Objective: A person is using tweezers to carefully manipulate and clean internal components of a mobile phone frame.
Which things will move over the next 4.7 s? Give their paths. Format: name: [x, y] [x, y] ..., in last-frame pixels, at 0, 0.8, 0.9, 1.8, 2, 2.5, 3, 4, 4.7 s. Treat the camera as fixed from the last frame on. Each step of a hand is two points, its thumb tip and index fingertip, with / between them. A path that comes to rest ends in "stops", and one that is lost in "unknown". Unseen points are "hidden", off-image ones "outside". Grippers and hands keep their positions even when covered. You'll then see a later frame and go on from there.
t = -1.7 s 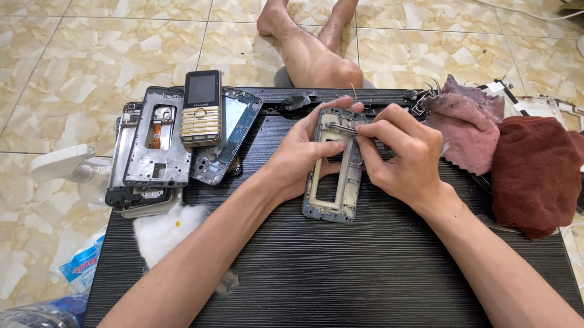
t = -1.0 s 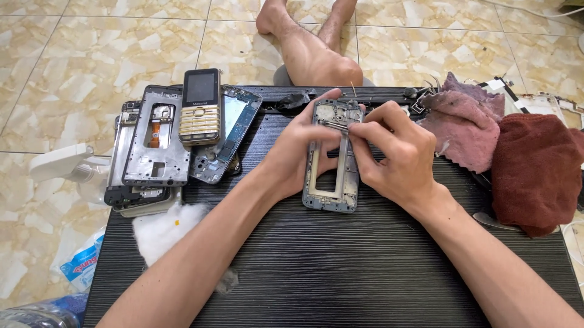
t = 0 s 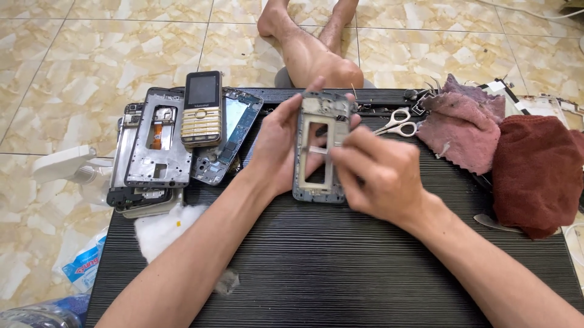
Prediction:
gray phone mid-frame with beige-edged cutout: [323, 148] [319, 139] [317, 138] [314, 135] [306, 130] [297, 123] [278, 119] [272, 117] [300, 128]
metal tweezers: [328, 152] [347, 129] [350, 124] [346, 127] [337, 152] [336, 142] [332, 147] [330, 148] [344, 133]
left hand: [303, 95]/[330, 74] [295, 88]/[322, 69] [293, 87]/[326, 74] [280, 83]/[312, 66] [273, 81]/[300, 60] [253, 82]/[314, 74] [224, 96]/[288, 84] [218, 102]/[279, 81] [250, 90]/[316, 89]
right hand: [341, 151]/[334, 147] [356, 130]/[352, 128] [360, 127]/[356, 124] [353, 129]/[348, 131] [350, 148]/[347, 152] [347, 142]/[345, 143] [341, 147]/[340, 149] [339, 151]/[340, 155] [352, 137]/[351, 134]

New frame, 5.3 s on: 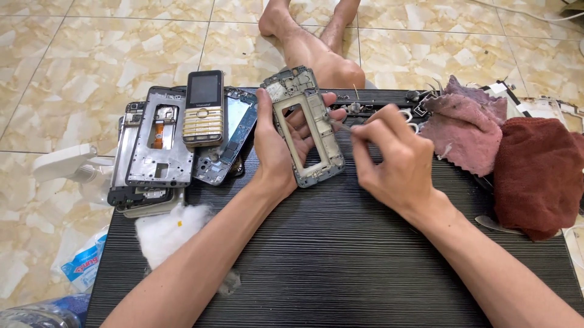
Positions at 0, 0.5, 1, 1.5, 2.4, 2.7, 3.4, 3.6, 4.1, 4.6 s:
gray phone mid-frame with beige-edged cutout: [304, 128] [315, 132] [314, 135] [315, 137] [315, 137] [315, 135] [313, 135] [324, 146] [334, 145] [331, 148]
metal tweezers: [349, 128] [355, 125] [351, 125] [353, 120] [350, 131] [361, 125] [356, 130] [334, 117] [217, 156] [188, 154]
left hand: [255, 90]/[322, 89] [275, 87]/[333, 93] [325, 116]/[334, 102] [320, 95]/[326, 104] [312, 95]/[330, 104] [314, 97]/[331, 102] [305, 96]/[321, 96] [315, 109]/[321, 107] [294, 104]/[324, 104] [295, 105]/[341, 98]
right hand: [356, 134]/[357, 134] [360, 128]/[359, 127] [359, 131]/[357, 126] [360, 118]/[355, 120] [351, 124]/[350, 129] [354, 121]/[353, 121] [352, 123]/[349, 124] [340, 123]/[332, 119] [231, 153]/[220, 151] [205, 150]/[198, 146]

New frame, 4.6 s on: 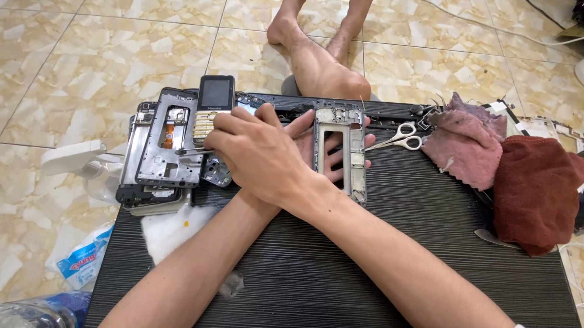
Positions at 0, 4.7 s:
metal tweezers: [203, 151] [227, 147]
left hand: [308, 110]/[352, 106] [324, 107]/[364, 115]

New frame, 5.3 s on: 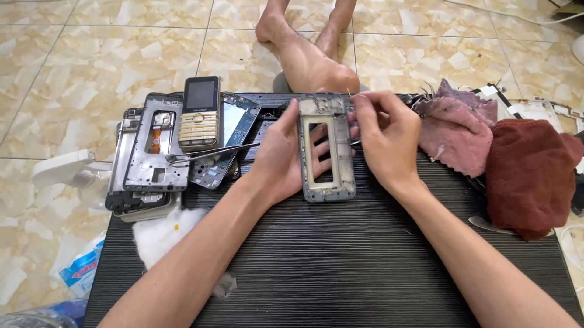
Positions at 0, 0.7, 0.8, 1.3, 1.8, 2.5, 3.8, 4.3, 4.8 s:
gray phone mid-frame with beige-edged cutout: [327, 149] [326, 167] [327, 168] [332, 162] [334, 158] [328, 176] [326, 166] [327, 165] [340, 160]
metal tweezers: [214, 152] [214, 152] [214, 152] [214, 152] [217, 155] [271, 131] [364, 128] [374, 134] [383, 141]
left hand: [296, 99]/[340, 106] [315, 138]/[308, 102] [314, 141]/[309, 106] [308, 134]/[305, 108] [307, 125]/[305, 102] [319, 144]/[319, 123] [320, 145]/[321, 111] [324, 137]/[326, 102] [317, 100]/[340, 100]
right hand: [357, 105]/[352, 104] [352, 113]/[348, 108] [340, 119]/[336, 115] [242, 144]/[237, 141] [237, 155]/[240, 151] [279, 131]/[279, 125] [344, 130]/[344, 123] [342, 136]/[357, 130] [344, 135]/[361, 136]

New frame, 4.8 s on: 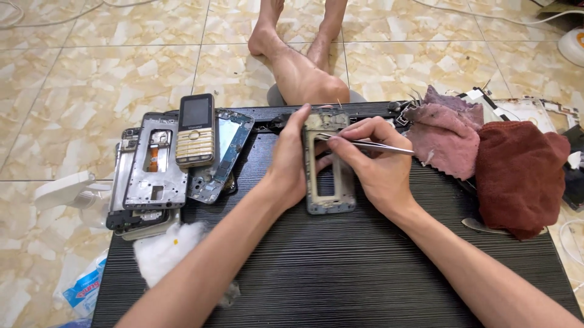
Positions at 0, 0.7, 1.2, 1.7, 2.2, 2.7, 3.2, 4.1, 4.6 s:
gray phone mid-frame with beige-edged cutout: [328, 164] [324, 163] [322, 163] [321, 160] [319, 162] [320, 161] [318, 160] [321, 164] [317, 168]
metal tweezers: [367, 144] [365, 141] [359, 151] [363, 148] [360, 147] [361, 146] [351, 147] [345, 148] [346, 150]
left hand: [302, 107]/[325, 105] [297, 107]/[322, 104] [284, 103]/[321, 98] [278, 101]/[320, 101] [280, 101]/[323, 96] [283, 99]/[326, 95] [277, 102]/[320, 94] [286, 104]/[327, 100] [295, 102]/[333, 106]
right hand: [329, 140]/[346, 140] [329, 139]/[340, 132] [326, 150]/[341, 144] [324, 146]/[337, 144] [325, 144]/[338, 143] [326, 142]/[339, 142] [315, 143]/[330, 144] [313, 143]/[324, 147] [309, 146]/[321, 147]

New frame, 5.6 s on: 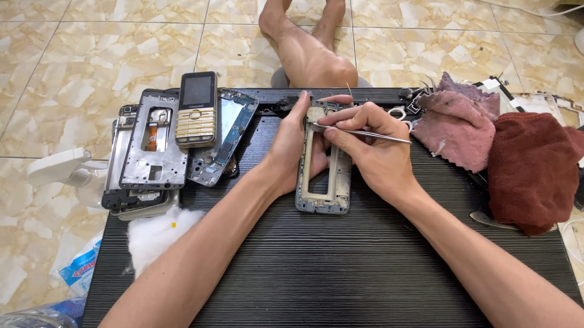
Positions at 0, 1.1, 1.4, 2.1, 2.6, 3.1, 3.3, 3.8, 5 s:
metal tweezers: [363, 133] [363, 134] [372, 134] [373, 123] [374, 124] [373, 127] [375, 126] [374, 126] [371, 130]
right hand: [328, 138]/[350, 142] [324, 131]/[337, 130] [336, 134]/[340, 126] [336, 122]/[350, 117] [334, 116]/[350, 116] [338, 125]/[352, 128] [337, 121]/[355, 127] [336, 119]/[354, 126] [332, 127]/[352, 133]

